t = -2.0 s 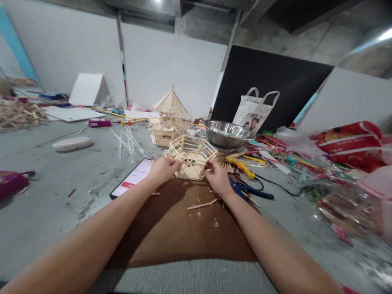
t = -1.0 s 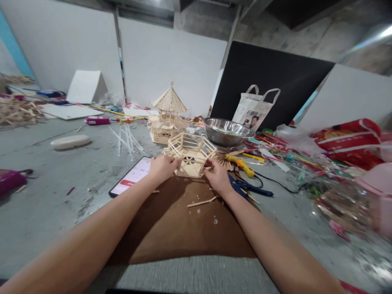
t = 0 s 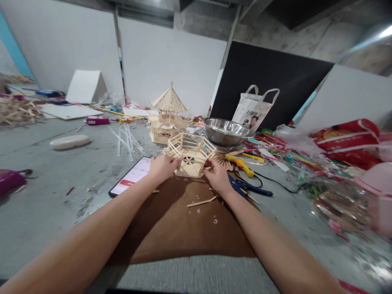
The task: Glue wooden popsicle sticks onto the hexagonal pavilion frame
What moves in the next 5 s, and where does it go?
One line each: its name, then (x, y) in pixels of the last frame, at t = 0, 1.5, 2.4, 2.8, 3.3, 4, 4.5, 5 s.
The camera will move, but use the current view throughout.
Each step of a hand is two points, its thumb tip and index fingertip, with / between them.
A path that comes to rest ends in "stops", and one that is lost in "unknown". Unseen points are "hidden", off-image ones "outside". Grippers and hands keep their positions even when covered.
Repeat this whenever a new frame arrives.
left hand: (182, 157)/(175, 169) (182, 157)/(176, 170) (183, 166)/(182, 170) (187, 159)/(178, 160) (188, 159)/(185, 153) (183, 155)/(182, 151) (179, 159)/(187, 155) (181, 159)/(184, 161)
right hand: (204, 169)/(201, 163) (204, 169)/(201, 162) (207, 167)/(208, 159) (207, 168)/(209, 160) (206, 168)/(208, 161) (205, 170)/(207, 161) (205, 170)/(207, 161) (202, 163)/(202, 156)

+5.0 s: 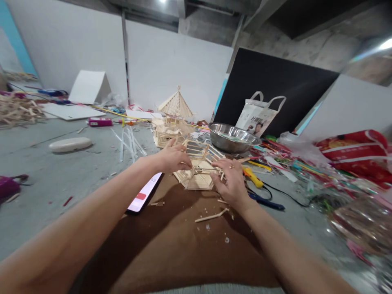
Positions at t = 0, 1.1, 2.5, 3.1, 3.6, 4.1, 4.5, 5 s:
left hand: (188, 169)/(190, 169) (190, 170)/(190, 169) (185, 163)/(183, 172) (190, 168)/(190, 175) (188, 168)/(190, 174) (183, 172)/(181, 164) (192, 174)/(191, 160) (192, 170)/(192, 163)
right hand: (212, 174)/(211, 166) (193, 172)/(194, 171) (193, 173)/(194, 169) (194, 167)/(193, 173) (195, 166)/(192, 171) (194, 186)/(195, 190) (190, 195)/(190, 190) (191, 195)/(191, 192)

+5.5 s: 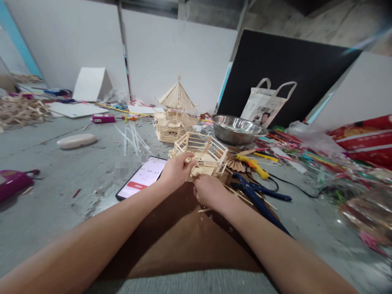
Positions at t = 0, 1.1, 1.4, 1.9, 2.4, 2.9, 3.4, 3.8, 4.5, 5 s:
left hand: (195, 161)/(193, 157) (183, 160)/(190, 153) (185, 160)/(189, 157) (187, 159)/(188, 157) (188, 158)/(190, 155) (188, 158)/(191, 154) (187, 158)/(191, 152) (184, 164)/(187, 163) (187, 169)/(190, 159) (187, 170)/(189, 162)
right hand: (195, 187)/(195, 185) (196, 187)/(196, 187) (196, 188)/(196, 187) (196, 188)/(196, 187) (196, 188)/(196, 187) (196, 188)/(196, 187) (197, 188)/(197, 187) (208, 181)/(207, 187) (242, 193)/(248, 185) (252, 197)/(251, 188)

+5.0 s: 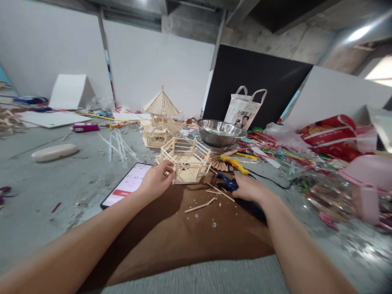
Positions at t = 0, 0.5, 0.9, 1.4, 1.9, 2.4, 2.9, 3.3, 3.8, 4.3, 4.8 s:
yellow hot glue gun: (235, 163) (235, 163) (233, 161) (247, 133) (213, 128) (219, 131) (211, 142) (206, 148) (203, 149) stops
left hand: (173, 173)/(175, 166) (172, 172)/(173, 171) (175, 175)/(174, 178) (178, 175)/(175, 174) (178, 173)/(176, 173) (179, 173)/(177, 174) (180, 174)/(179, 175) (180, 175)/(179, 175) (172, 172)/(176, 164) (173, 175)/(179, 164) (173, 175)/(179, 164)
right hand: (234, 193)/(233, 185) (242, 163)/(244, 165) (240, 167)/(239, 168) (249, 144)/(247, 140) (218, 140)/(215, 139) (211, 142)/(212, 145) (209, 148)/(209, 158) (206, 154)/(213, 163) (202, 155)/(211, 164) stops

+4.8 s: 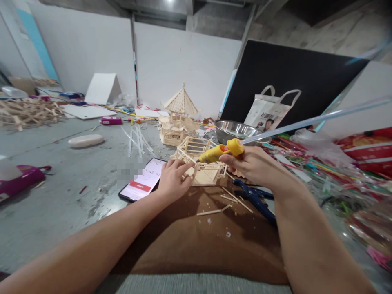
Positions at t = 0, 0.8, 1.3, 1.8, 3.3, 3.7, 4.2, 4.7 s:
right hand: (221, 159)/(230, 167) (220, 159)/(230, 166) (217, 162)/(226, 168) (218, 160)/(226, 165) (218, 162)/(227, 167) (218, 161)/(225, 164) (220, 160)/(228, 165) (218, 167)/(228, 171)

